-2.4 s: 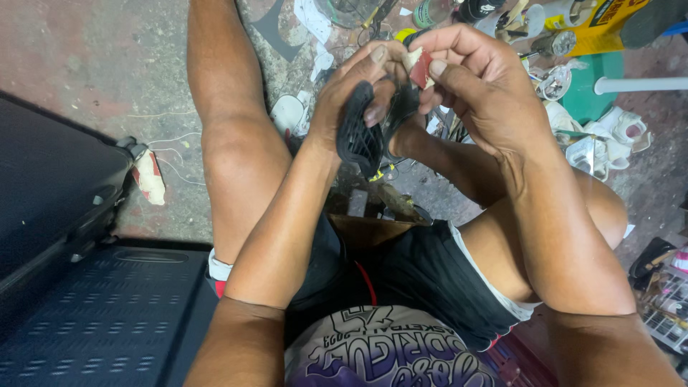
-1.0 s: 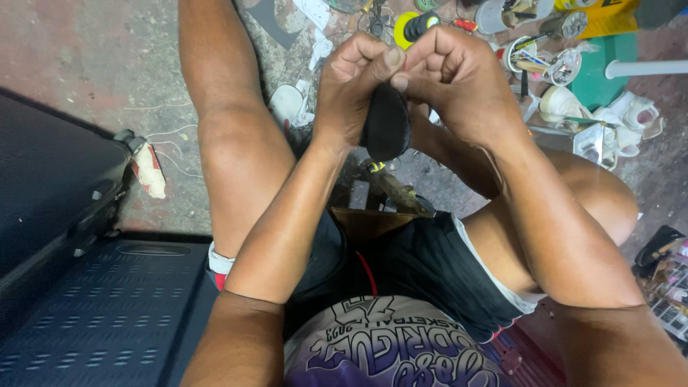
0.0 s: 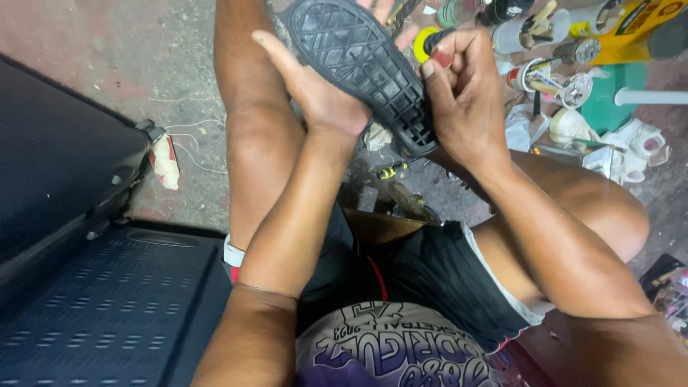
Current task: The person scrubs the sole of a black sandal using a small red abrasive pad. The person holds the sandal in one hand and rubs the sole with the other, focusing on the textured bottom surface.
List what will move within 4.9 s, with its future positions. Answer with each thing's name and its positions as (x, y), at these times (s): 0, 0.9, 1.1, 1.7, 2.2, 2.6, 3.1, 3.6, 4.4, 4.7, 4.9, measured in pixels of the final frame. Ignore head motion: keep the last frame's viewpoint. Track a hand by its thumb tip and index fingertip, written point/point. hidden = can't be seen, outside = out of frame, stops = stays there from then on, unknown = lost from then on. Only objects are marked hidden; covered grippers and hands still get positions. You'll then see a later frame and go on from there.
black rubber sandal sole: (363, 70) (390, 60) (400, 61) (401, 59) (404, 71) (397, 73) (395, 74) (404, 77) (389, 80) (384, 84) (397, 75)
small red abrasive pad: (441, 58) (380, 78) (376, 67) (381, 88) (392, 40) (388, 28) (382, 49) (391, 42) (372, 37) hidden hidden
left hand: (261, 38)/outside (337, 16)/(406, 17) (352, 18)/(415, 21) (355, 21)/(413, 28) (372, 14)/(436, 25) (361, 17)/(423, 14) (366, 24)/(420, 29) (362, 27)/(416, 24) (364, 22)/(411, 39) (360, 24)/(415, 45) (356, 20)/(398, 31)
right hand: (426, 64)/(442, 60) (384, 85)/(388, 75) (386, 78)/(393, 78) (386, 85)/(388, 83) (402, 54)/(406, 57) (402, 33)/(402, 39) (395, 41)/(395, 41) (401, 34)/(398, 42) (386, 40)/(396, 41) (377, 44)/(386, 49) (386, 31)/(390, 34)

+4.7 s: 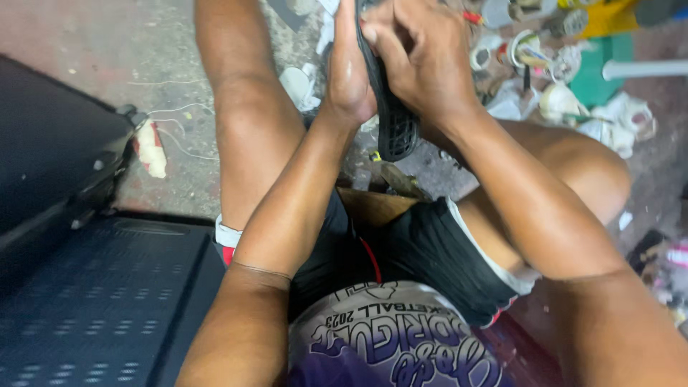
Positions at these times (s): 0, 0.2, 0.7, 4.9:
black rubber sandal sole: (382, 59) (395, 49) (376, 40) (376, 32)
left hand: outside/(414, 16) outside/(397, 2) outside/(369, 4) outside
right hand: (375, 10)/(385, 17) outside/(389, 0) (367, 34)/(376, 38) (377, 53)/(375, 48)

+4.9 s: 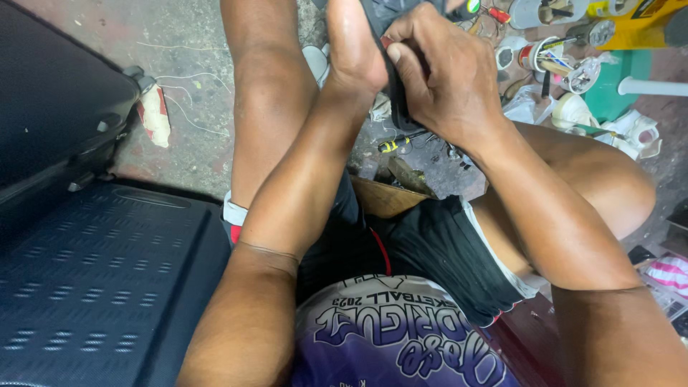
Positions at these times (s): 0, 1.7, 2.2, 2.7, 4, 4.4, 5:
black rubber sandal sole: (398, 27) (393, 22) (388, 16) (390, 15) (394, 24) (389, 22) (380, 17)
small red abrasive pad: (387, 43) (437, 18) (410, 18) (391, 22) hidden (386, 43) (380, 35)
left hand: outside outside outside/(392, 10) outside outside unknown
right hand: (404, 46)/(404, 41) (439, 17)/(448, 17) (423, 21)/(430, 21) (407, 33)/(412, 38) outside/(438, 21) (399, 38)/(401, 42) (410, 6)/(421, 9)

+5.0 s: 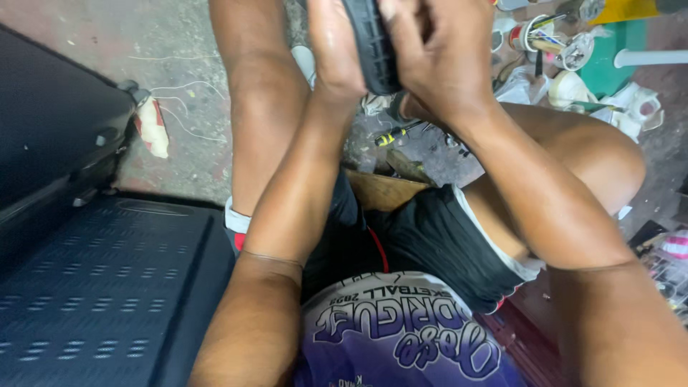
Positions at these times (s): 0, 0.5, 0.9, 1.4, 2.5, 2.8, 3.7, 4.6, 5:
black rubber sandal sole: (371, 22) (365, 15) hidden hidden (373, 8) (372, 8) (385, 20) (347, 4) outside
small red abrasive pad: (370, 40) (366, 35) (363, 42) (388, 43) (414, 29) (421, 26) (488, 8) (460, 29) outside
left hand: outside/(387, 1) outside unknown
right hand: (398, 10)/(409, 12) (375, 38)/(380, 36) (368, 50)/(376, 50) (393, 50)/(397, 49) (376, 67)/(379, 63) (432, 23)/(436, 23) outside (478, 13)/(463, 3) outside/(441, 19)

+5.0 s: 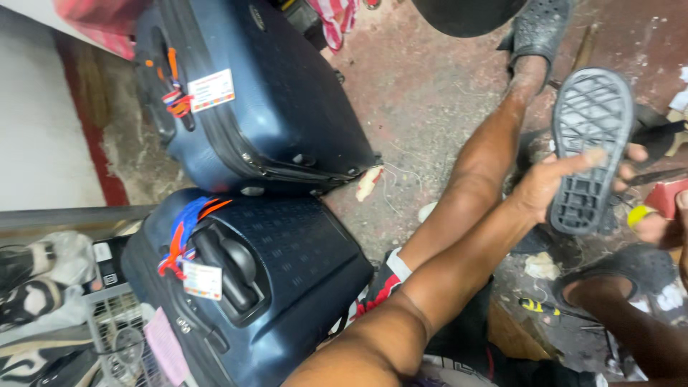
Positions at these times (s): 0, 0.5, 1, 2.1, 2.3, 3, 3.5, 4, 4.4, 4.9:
black rubber sandal sole: (589, 148) (587, 125) (590, 155) (571, 142) (574, 146) (571, 145) (571, 154) (580, 160) (594, 175) (611, 186)
small red abrasive pad: (667, 199) (637, 149) (662, 192) (675, 177) (687, 178) (673, 183) (591, 216) (646, 207) (621, 208) (656, 190)
left hand: (591, 152)/(623, 148) (605, 167)/(610, 158) (610, 198)/(633, 177) (594, 177)/(600, 159) (602, 173)/(606, 159) (595, 172)/(601, 157) (534, 135)/(598, 138) (541, 139)/(610, 144) (563, 153)/(623, 165) (577, 160)/(631, 174)
right hand: (674, 206)/(645, 215) (658, 145)/(639, 134) outside (648, 185)/outside (675, 173)/outside (660, 173)/(683, 169) (575, 209)/(591, 203) (639, 206)/(640, 203) (620, 200)/(632, 207) (642, 185)/(652, 195)

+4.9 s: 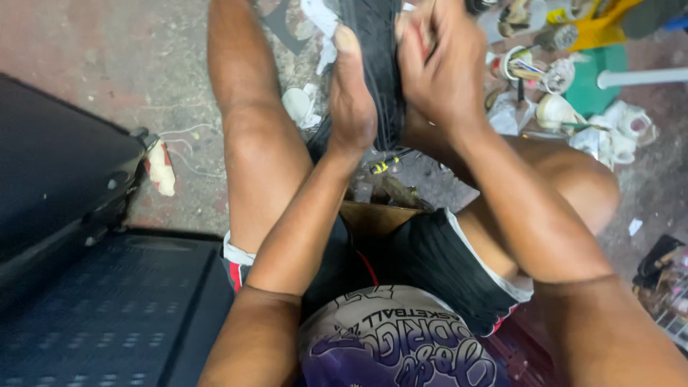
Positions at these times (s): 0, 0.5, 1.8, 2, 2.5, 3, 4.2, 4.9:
black rubber sandal sole: (378, 52) (376, 56) (389, 67) (375, 69) (379, 73) (389, 75) (385, 81) (403, 94)
small red abrasive pad: (414, 32) (434, 14) (431, 18) (431, 19) hidden hidden (442, 38) hidden
left hand: (331, 44)/(387, 24) (318, 35)/(392, 38) (336, 28)/(410, 28) (311, 28)/(396, 18) (336, 27)/(405, 32) (341, 27)/(414, 26) (342, 33)/(398, 26) (368, 43)/(415, 33)
right hand: (401, 33)/(414, 40) (428, 7)/(425, 17) (419, 14)/(431, 35) (418, 20)/(425, 32) (418, 10)/(426, 24) (445, 12)/(450, 26) (428, 36)/(439, 32) (439, 21)/(447, 23)

